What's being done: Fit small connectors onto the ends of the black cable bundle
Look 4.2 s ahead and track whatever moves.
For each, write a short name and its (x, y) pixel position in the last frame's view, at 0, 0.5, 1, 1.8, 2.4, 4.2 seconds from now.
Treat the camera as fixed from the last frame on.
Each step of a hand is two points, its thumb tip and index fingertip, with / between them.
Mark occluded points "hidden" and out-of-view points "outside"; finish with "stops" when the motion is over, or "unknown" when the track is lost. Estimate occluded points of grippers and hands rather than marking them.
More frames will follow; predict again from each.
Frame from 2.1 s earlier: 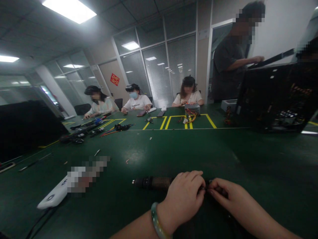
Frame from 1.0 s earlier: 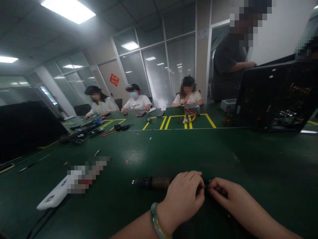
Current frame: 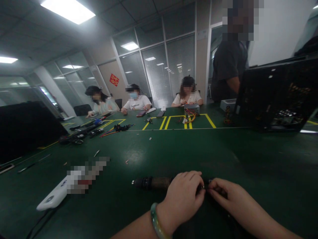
left hand: (204, 192)/(204, 188) (204, 193)/(203, 187) (203, 192)/(204, 188) (202, 192)/(205, 188) (202, 190)/(204, 187) (215, 209)/(221, 197)

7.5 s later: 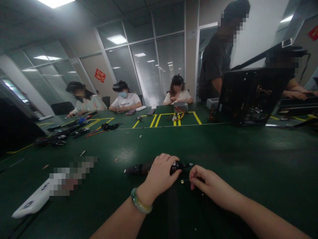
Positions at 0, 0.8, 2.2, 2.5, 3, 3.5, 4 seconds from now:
left hand: (180, 171)/(179, 162) (182, 174)/(184, 170) (185, 178)/(187, 176) (187, 180)/(188, 178) (186, 179)/(189, 177) stops
right hand: (192, 179)/(190, 181) (194, 171)/(193, 172) (195, 178)/(194, 180) (194, 180)/(192, 181) (193, 176)/(192, 180) (194, 178)/(193, 181) (194, 179)/(193, 181)

